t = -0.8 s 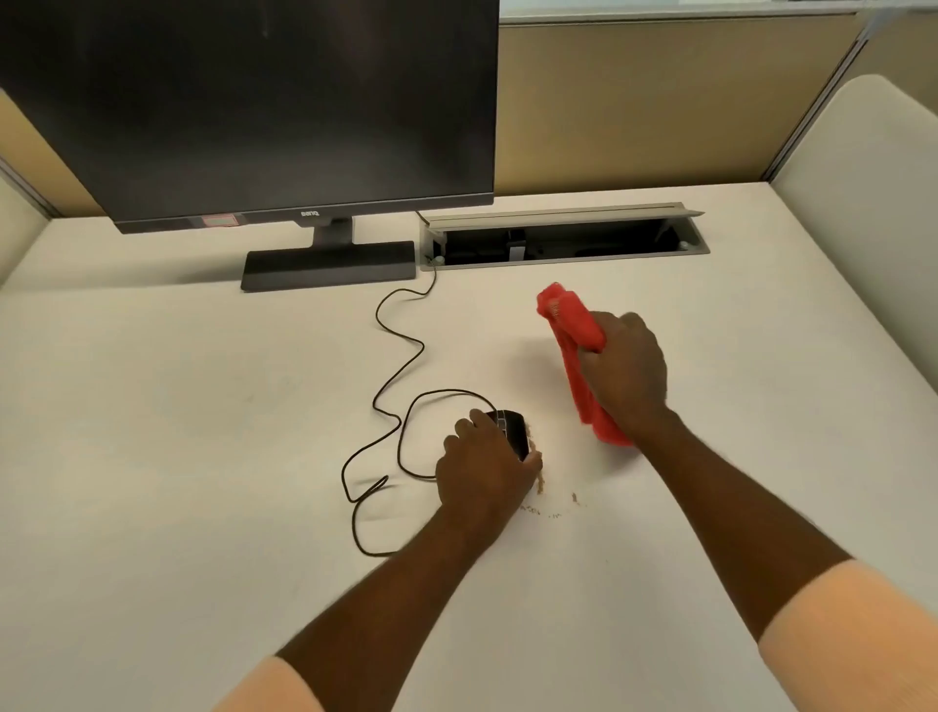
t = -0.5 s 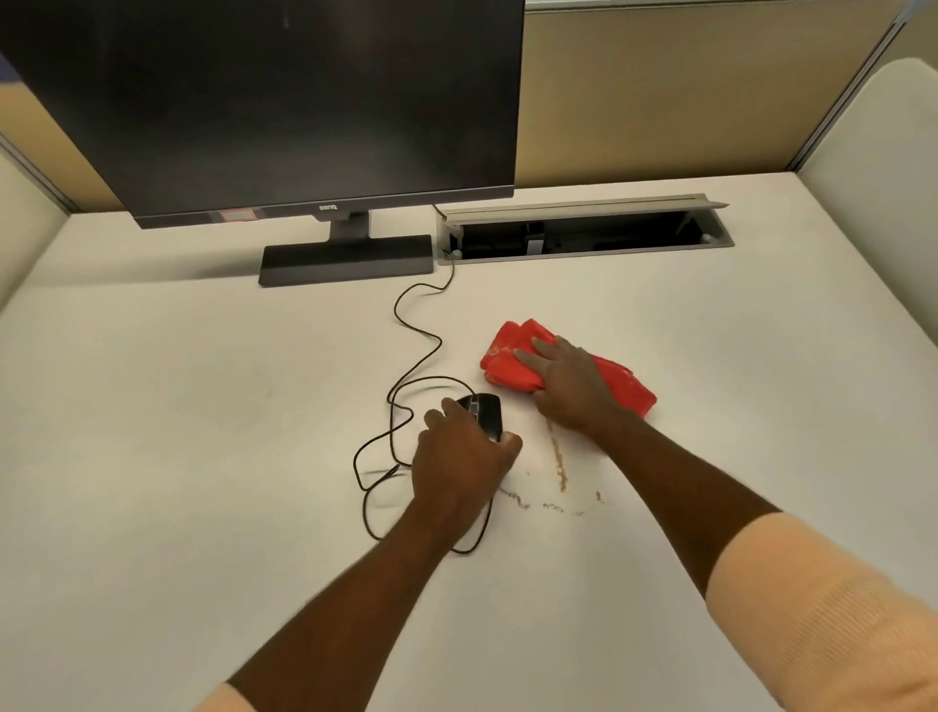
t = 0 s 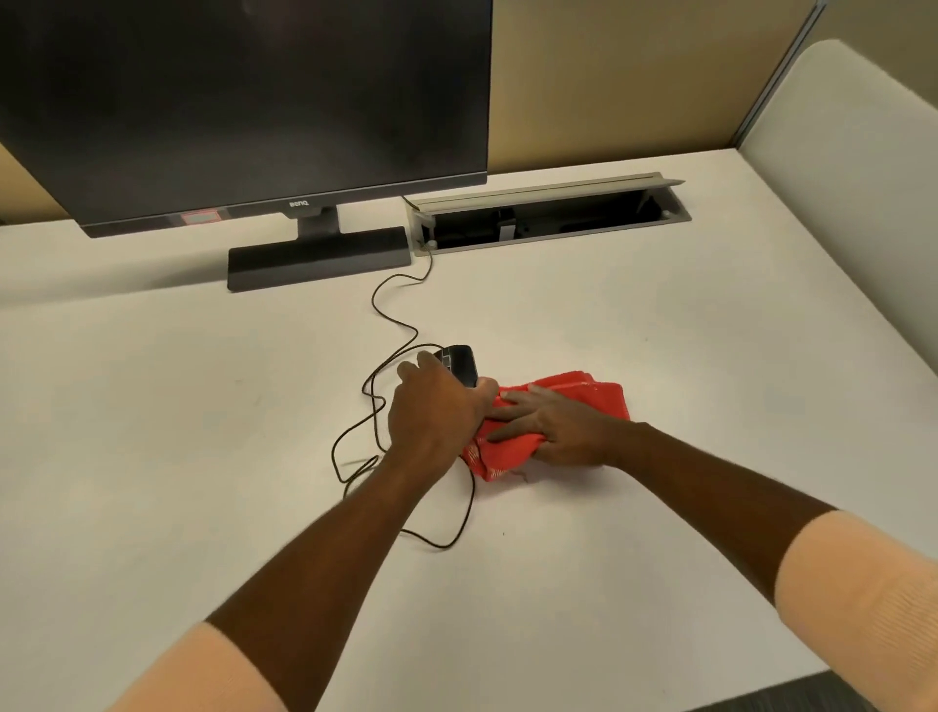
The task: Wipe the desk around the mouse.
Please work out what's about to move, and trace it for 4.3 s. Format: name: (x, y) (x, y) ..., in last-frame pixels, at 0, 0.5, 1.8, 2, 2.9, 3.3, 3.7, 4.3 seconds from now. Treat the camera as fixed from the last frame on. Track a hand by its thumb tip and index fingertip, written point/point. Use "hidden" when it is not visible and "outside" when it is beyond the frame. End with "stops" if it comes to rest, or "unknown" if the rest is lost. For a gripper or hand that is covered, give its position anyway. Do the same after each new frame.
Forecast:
red cloth: (545, 421) (579, 497) (738, 663) outside (890, 651) (723, 473) (609, 350) (584, 349)
black wired mouse: (456, 368) (515, 382) (519, 405) stops
left hand: (484, 376)/(432, 367) (540, 391)/(489, 376) (641, 572)/(647, 542) (679, 583)/(686, 556) (830, 549)/(825, 584) (727, 459)/(697, 426) (595, 330)/(568, 315) (563, 328)/(544, 318)
right hand: (524, 446)/(483, 432) (569, 523)/(524, 504) (722, 682)/(680, 667) outside (890, 628)/(858, 589) (734, 445)/(716, 427) (619, 324)/(620, 317) (585, 317)/(613, 286)

